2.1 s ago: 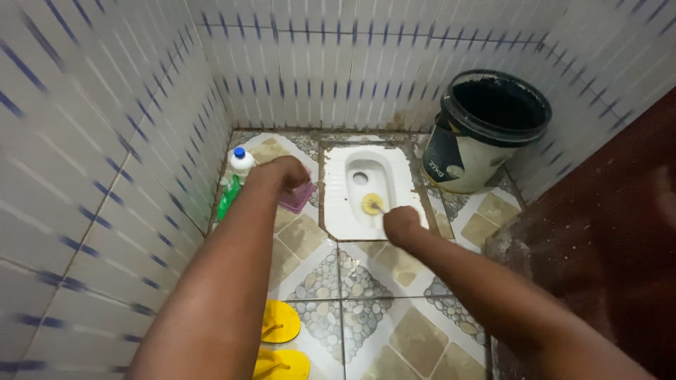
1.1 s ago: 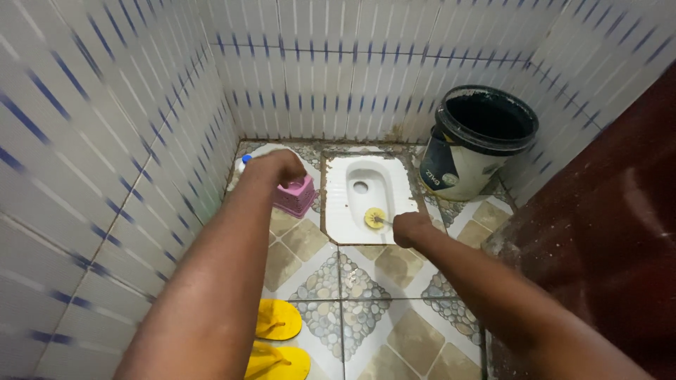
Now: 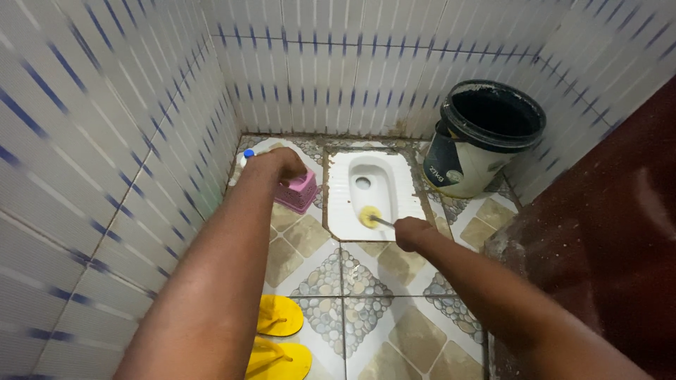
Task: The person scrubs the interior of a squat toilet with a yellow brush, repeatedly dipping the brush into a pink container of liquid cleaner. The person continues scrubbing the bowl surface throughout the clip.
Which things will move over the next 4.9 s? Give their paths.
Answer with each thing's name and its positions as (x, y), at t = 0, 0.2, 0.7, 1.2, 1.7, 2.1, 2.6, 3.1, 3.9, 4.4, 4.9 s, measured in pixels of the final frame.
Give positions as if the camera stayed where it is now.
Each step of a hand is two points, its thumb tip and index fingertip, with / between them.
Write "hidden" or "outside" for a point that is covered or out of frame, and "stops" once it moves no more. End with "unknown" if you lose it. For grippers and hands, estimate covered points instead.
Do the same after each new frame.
yellow toilet brush with pink handle: (377, 220) (374, 219) (372, 220) (379, 221) (384, 215) (385, 215) (378, 218) (371, 218) (332, 151) (309, 133) (296, 132)
left hand: (297, 174)/(291, 176) (297, 175)/(291, 176) (295, 175)/(290, 176) (296, 176)/(291, 177) (297, 177)/(291, 180) (297, 178)/(290, 181) (298, 176)/(293, 178) (295, 177)/(290, 178) (293, 182)/(282, 186) (302, 185)/(273, 176) (304, 191)/(275, 170)
right hand: (406, 237)/(402, 234) (396, 238)/(397, 237) (396, 239)/(388, 230) (403, 241)/(403, 237) (406, 238)/(404, 236) (407, 233)/(407, 232) (399, 236)/(399, 235) (395, 233)/(393, 234) (371, 151)/(371, 141) (327, 118)/(335, 110) (305, 105)/(312, 102)

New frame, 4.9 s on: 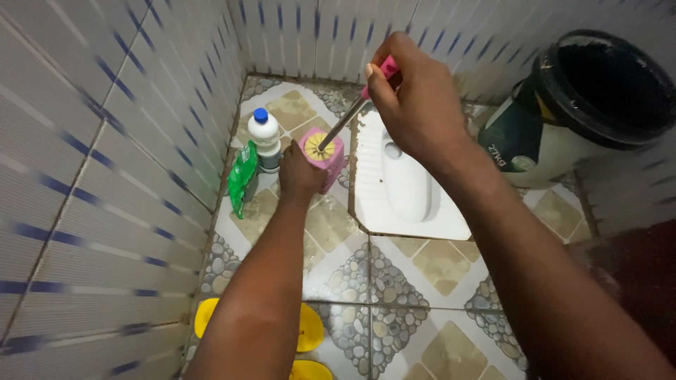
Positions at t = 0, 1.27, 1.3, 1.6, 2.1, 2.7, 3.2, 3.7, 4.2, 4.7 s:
yellow toilet brush with pink handle: (346, 117) (355, 107) (357, 107) (380, 105) (458, 174) (429, 216) (420, 212) (435, 220) (421, 225) (419, 220)
left hand: (326, 173)/(291, 140) (335, 180)/(307, 154) (335, 179)/(307, 155) (335, 189)/(314, 154) (342, 188)/(324, 184) (379, 192)/(353, 182) (371, 193)/(347, 184) (350, 183)/(335, 174) (344, 185)/(323, 177) (341, 185)/(318, 173)
right hand: (368, 72)/(381, 69) (355, 65)/(372, 75) (358, 62)/(374, 72) (390, 50)/(401, 64) (486, 134)/(486, 149) (461, 242)/(458, 239) (455, 235)/(444, 228) (480, 241)/(466, 233) (454, 259)/(451, 254) (455, 248)/(447, 246)

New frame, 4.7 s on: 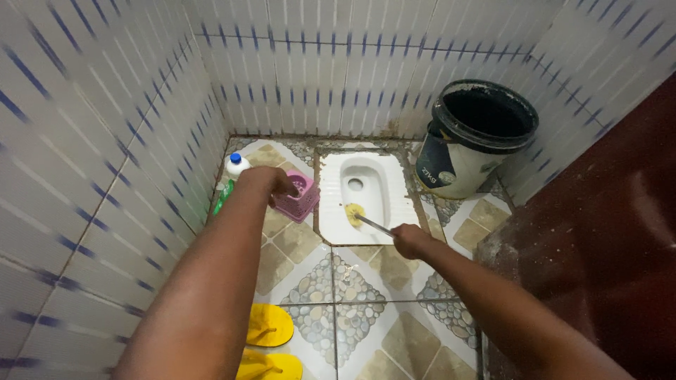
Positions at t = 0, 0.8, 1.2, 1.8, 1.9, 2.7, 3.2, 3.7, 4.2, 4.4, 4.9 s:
yellow toilet brush with pink handle: (369, 222) (373, 223) (377, 220) (371, 217) (369, 218) (363, 202) (363, 196) (363, 190) (372, 192) (366, 189) (361, 203)
left hand: (297, 196)/(282, 192) (294, 194)/(280, 191) (293, 191)/(277, 189) (311, 186)/(295, 190) (315, 190)/(301, 188) (330, 189)/(321, 171) (343, 185)/(335, 176) (334, 191)/(328, 185) (343, 178)/(344, 166) (337, 187)/(341, 173) (322, 194)/(330, 188)
right hand: (399, 238)/(395, 239) (405, 238)/(399, 237) (406, 239)/(402, 236) (405, 224)/(403, 225) (402, 224)/(401, 224) (380, 201)/(380, 200) (381, 194)/(380, 192) (385, 197)/(385, 196) (399, 179)/(399, 178) (391, 176)/(394, 175) (387, 206)/(386, 205)

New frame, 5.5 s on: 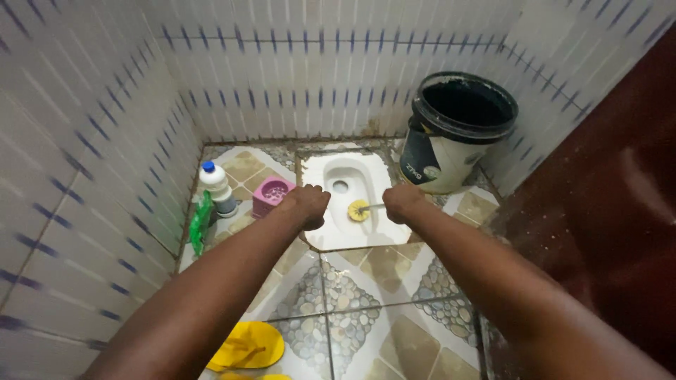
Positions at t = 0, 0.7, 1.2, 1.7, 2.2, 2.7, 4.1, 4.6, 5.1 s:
yellow toilet brush with pink handle: (365, 209) (344, 210) (358, 206) (369, 212) (354, 215) (366, 219) (369, 216) (355, 216) (356, 215)
left hand: (315, 214)/(319, 204) (292, 216)/(299, 202) (292, 223)/(300, 208) (297, 220)/(305, 209) (304, 224)/(310, 211) (308, 222)/(312, 207) (300, 224)/(303, 209) (304, 227)/(307, 208) (299, 222)/(303, 211)
right hand: (396, 207)/(395, 202) (373, 218)/(372, 217) (393, 215)/(388, 212) (395, 220)/(396, 217) (385, 221)/(383, 223) (397, 224)/(397, 222) (398, 218)/(396, 217) (384, 217)/(377, 215) (392, 216)/(383, 219)

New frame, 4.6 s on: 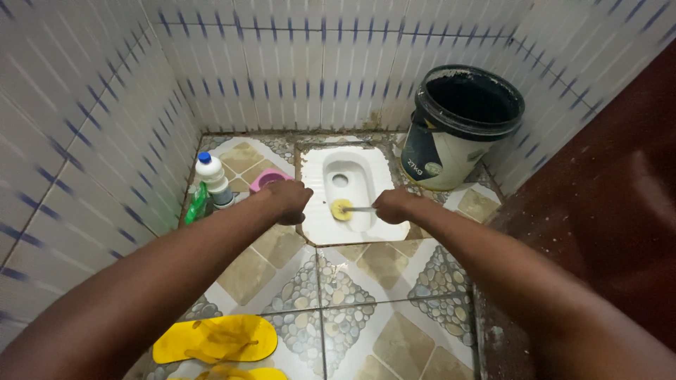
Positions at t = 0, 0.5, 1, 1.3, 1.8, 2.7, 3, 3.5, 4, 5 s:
yellow toilet brush with pink handle: (352, 209) (353, 208) (363, 209) (365, 206) (351, 210) (351, 208) (360, 207) (348, 207) (362, 206) (351, 208)
left hand: (299, 219)/(302, 200) (294, 214)/(298, 203) (289, 217)/(297, 201) (292, 213)/(297, 201) (293, 216)/(297, 203) (290, 216)/(294, 205) (296, 219)/(300, 201) (295, 221)/(296, 208) (295, 221)/(296, 206) (293, 223)/(292, 210)
right hand: (382, 211)/(375, 208) (389, 210)/(381, 212) (392, 215)/(389, 213) (395, 218)/(392, 215) (383, 220)/(377, 219) (374, 223)/(379, 217) (391, 216)/(391, 214) (380, 219)/(376, 217) (389, 223)/(389, 222) (389, 217)/(379, 215)

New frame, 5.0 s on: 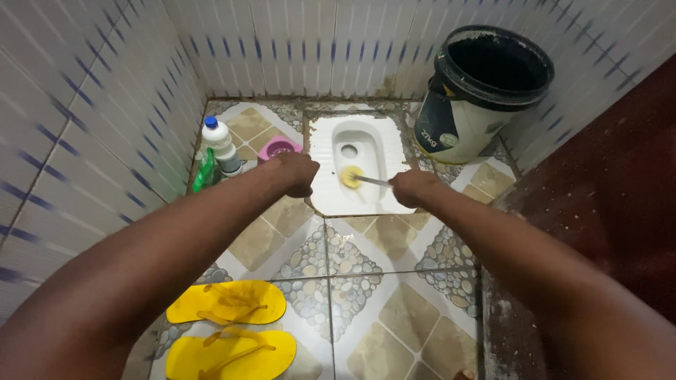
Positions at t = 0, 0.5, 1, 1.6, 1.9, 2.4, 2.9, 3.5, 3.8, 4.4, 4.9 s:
yellow toilet brush with pink handle: (363, 178) (372, 181) (365, 187) (355, 192) (355, 184) (355, 182) (358, 187) (355, 186) (357, 193) (352, 191) (352, 188)
right hand: (401, 189)/(392, 187) (403, 195)/(398, 193) (400, 186)/(403, 183) (380, 191)/(379, 191) (381, 189)/(380, 189) (379, 188)/(379, 187) (381, 191)/(380, 191) (376, 195)/(374, 193) (383, 191)/(380, 190) (376, 190)/(373, 189) (376, 191)/(373, 189)

